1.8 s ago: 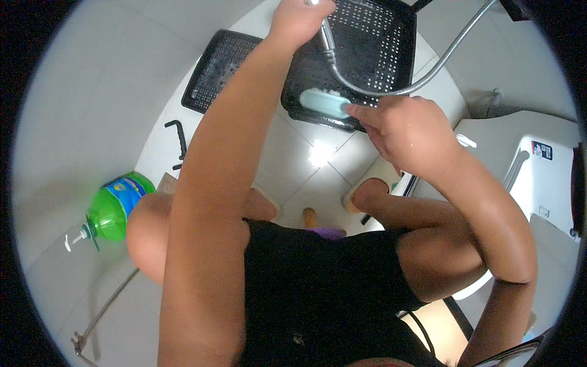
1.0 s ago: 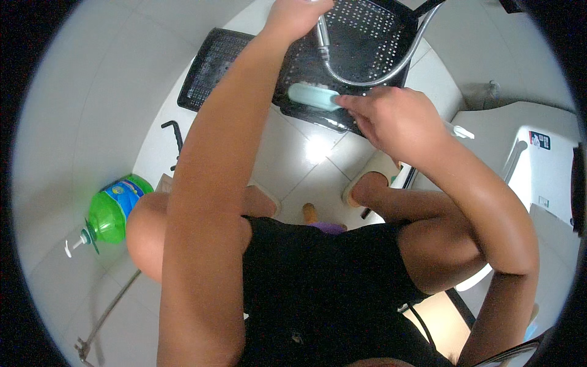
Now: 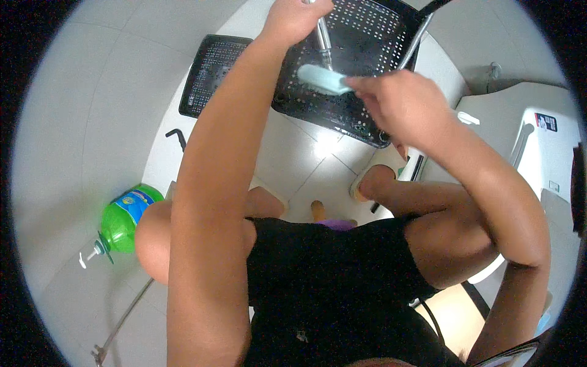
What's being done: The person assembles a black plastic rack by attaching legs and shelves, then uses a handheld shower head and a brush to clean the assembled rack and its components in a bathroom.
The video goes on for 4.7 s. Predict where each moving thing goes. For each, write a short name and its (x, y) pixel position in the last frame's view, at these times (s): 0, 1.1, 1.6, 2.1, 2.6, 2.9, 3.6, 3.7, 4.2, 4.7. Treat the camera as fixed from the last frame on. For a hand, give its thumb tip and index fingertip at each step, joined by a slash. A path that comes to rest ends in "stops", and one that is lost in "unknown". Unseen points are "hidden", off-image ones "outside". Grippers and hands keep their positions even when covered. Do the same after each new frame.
chrome handheld shower head: (319, 20) outside outside outside outside (278, 19) outside outside outside outside
light blue scrub brush: (327, 81) (385, 73) (392, 68) (404, 26) (419, 85) (372, 134) (338, 144) (333, 146) (306, 155) (306, 155)
black rack leg tube: hidden (421, 171) (421, 171) (421, 171) (421, 171) (421, 171) (416, 166) (414, 170) (426, 151) (417, 3)
black rack leg tube: hidden hidden hidden hidden (406, 164) (406, 164) (406, 164) (406, 164) (435, 155) (479, 46)
left hand: (325, 1)/(316, 14) outside/(265, 4) outside/(270, 5) outside/(286, 7) outside/(267, 7) outside outside/(246, 6) outside/(248, 8) outside/(267, 8) outside/(272, 4)
right hand: (369, 95)/(358, 87) (426, 113)/(413, 92) (434, 96)/(418, 78) (434, 49)/(432, 43) (443, 102)/(440, 95) (393, 142)/(386, 130) (395, 180)/(413, 175) (388, 186)/(410, 181) (405, 164)/(412, 169) outside

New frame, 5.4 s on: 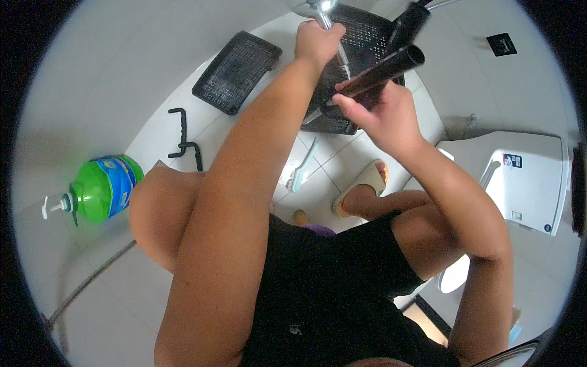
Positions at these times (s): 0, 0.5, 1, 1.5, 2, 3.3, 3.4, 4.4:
chrome handheld shower head: (321, 11) (319, 11) (304, 8) (305, 9) (321, 23) (328, 32) (332, 38) (325, 19)
black rack leg tube: (371, 78) (370, 58) (370, 58) (370, 58) (370, 58) (370, 58) (370, 58) (393, 58)
black rack leg tube: (402, 39) (445, 65) (449, 88) (446, 91) (447, 86) (447, 95) stops
left hand: (341, 29)/(330, 34) (337, 28)/(327, 34) (324, 16)/(310, 24) (325, 17)/(312, 23) (327, 15)/(317, 25) (331, 17)/(321, 27) stops
right hand: (339, 100)/(351, 87) (423, 58)/(397, 56) (425, 78)/(423, 92) (415, 85)/(411, 90) (449, 66)/(441, 75) (439, 76)/(433, 85) (436, 75)/(428, 86) (392, 38)/(390, 59)

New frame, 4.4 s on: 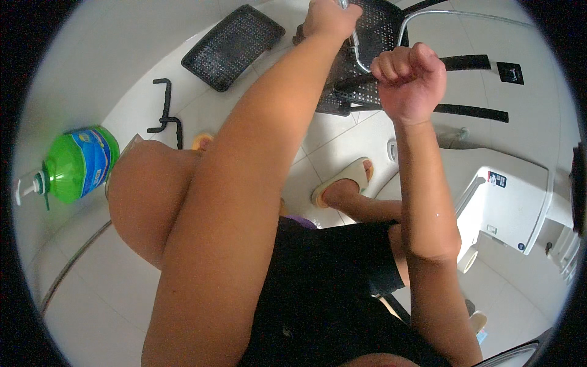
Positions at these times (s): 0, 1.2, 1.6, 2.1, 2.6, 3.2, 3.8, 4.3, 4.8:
black plastic shelf rack: (365, 50) (365, 50) (365, 50) (365, 50) (365, 50) (377, 59) (366, 9) (334, 24) (324, 23)
chrome handheld shower head: (345, 9) outside outside outside outside outside (526, 76) (441, 85) (394, 103)
black rack leg tube: (417, 68) (399, 61) (419, 76) (419, 76) (419, 76) (375, 57) hidden hidden hidden
black rack leg tube: (454, 110) (454, 110) (454, 110) (454, 110) (454, 110) (459, 79) hidden hidden hidden
left hand: (355, 7)/(340, 13) (351, 9)/(332, 10) (352, 13)/(333, 12) (355, 17)/(335, 18) outside (351, 47)/(337, 49) (356, 53)/(339, 35) (330, 65)/(325, 49) (317, 77)/(310, 60)
right hand: (424, 51)/(417, 70) (355, 48)/(350, 58) unknown

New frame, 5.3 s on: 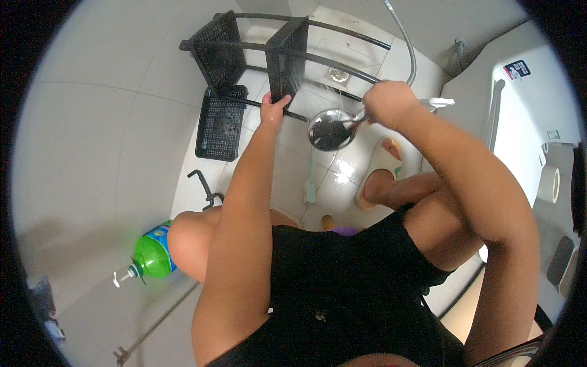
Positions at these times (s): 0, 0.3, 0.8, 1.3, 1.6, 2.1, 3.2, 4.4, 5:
black plastic shelf rack: (259, 59) (259, 60) (256, 58) (278, 62) (269, 65) (281, 63) (280, 60) (282, 48) (281, 47)
chrome handheld shower head: (336, 128) (326, 148) (331, 155) (354, 153) (339, 148) (338, 128) (359, 34) (306, 19) outside
left hand: (289, 95)/(282, 91) (285, 93)/(281, 89) (280, 100)/(272, 98) (300, 103)/(298, 98) (286, 108)/(284, 99) (280, 96)/(283, 91) (262, 85)/(264, 83) (277, 60)/(279, 66) (273, 57)/(273, 58)
right hand: (373, 121)/(379, 110) (363, 140)/(367, 129) (359, 135)/(362, 127) (383, 128)/(384, 128) (369, 124)/(370, 120) (369, 106)/(377, 114) (381, 70)/(406, 78) (316, 53)/(343, 56) (330, 34)/(366, 51)

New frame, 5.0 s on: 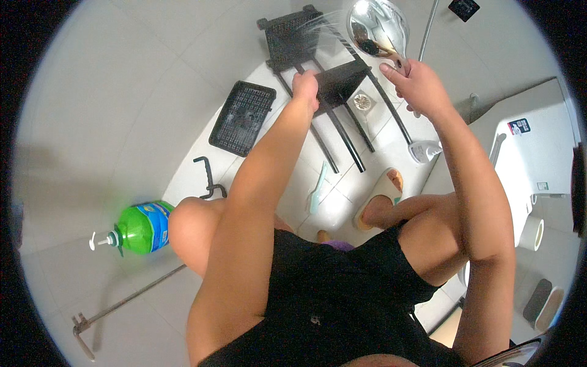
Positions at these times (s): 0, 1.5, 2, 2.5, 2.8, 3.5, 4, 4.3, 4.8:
black plastic shelf rack: (319, 64) (335, 44) (345, 48) (341, 41) (343, 41) (301, 36) (321, 40) (320, 33) (333, 31)
chrome handheld shower head: (379, 33) outside hidden (481, 13) (455, 60) (355, 154) (364, 141) (427, 92) hidden
left hand: (315, 70)/(313, 72) (285, 12)/(286, 14) outside outside outside (291, 106)/(298, 106) (323, 115)/(326, 118) (324, 114)/(309, 105) (341, 96)/(332, 89)
right hand: (382, 66)/(404, 87) (412, 28)/(429, 42) (401, 14)/(419, 29) (427, 43)/(440, 66) (434, 97)/(448, 105) (381, 158)/(384, 144) (390, 145)/(391, 132) (436, 117)/(439, 110) unknown

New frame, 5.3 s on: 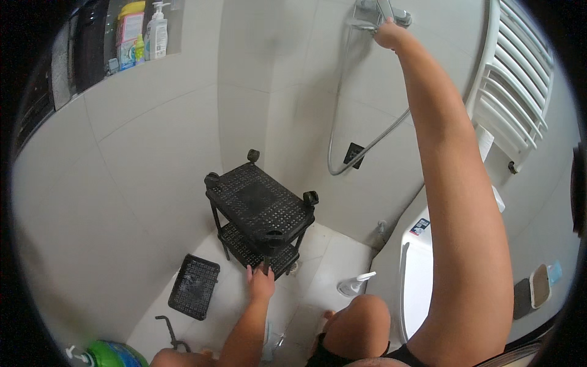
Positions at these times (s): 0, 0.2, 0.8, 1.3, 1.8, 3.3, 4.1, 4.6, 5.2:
black plastic shelf rack: (260, 218) (256, 217) (246, 215) (247, 220) (248, 223) (257, 212) (251, 220) (254, 224) (257, 231)
chrome handheld shower head: (384, 11) (366, 61) (438, 247) (421, 244) (423, 243) (429, 260) stops
left hand: (269, 270)/(262, 264) (264, 270)/(259, 267) (255, 265)/(248, 261) (259, 266)/(254, 266) (253, 258)/(249, 262) (253, 255)/(248, 256) (244, 245)/(240, 241) (235, 246)/(231, 240) (230, 246)/(231, 242)
right hand: (375, 39)/(378, 38) (358, 73)/(367, 82) (423, 236)/(422, 235) (434, 231)/(431, 234) (432, 223)/(432, 226) (290, 243)/(291, 231) (287, 245)/(287, 236) (302, 223)/(289, 231) (288, 233)/(272, 242)

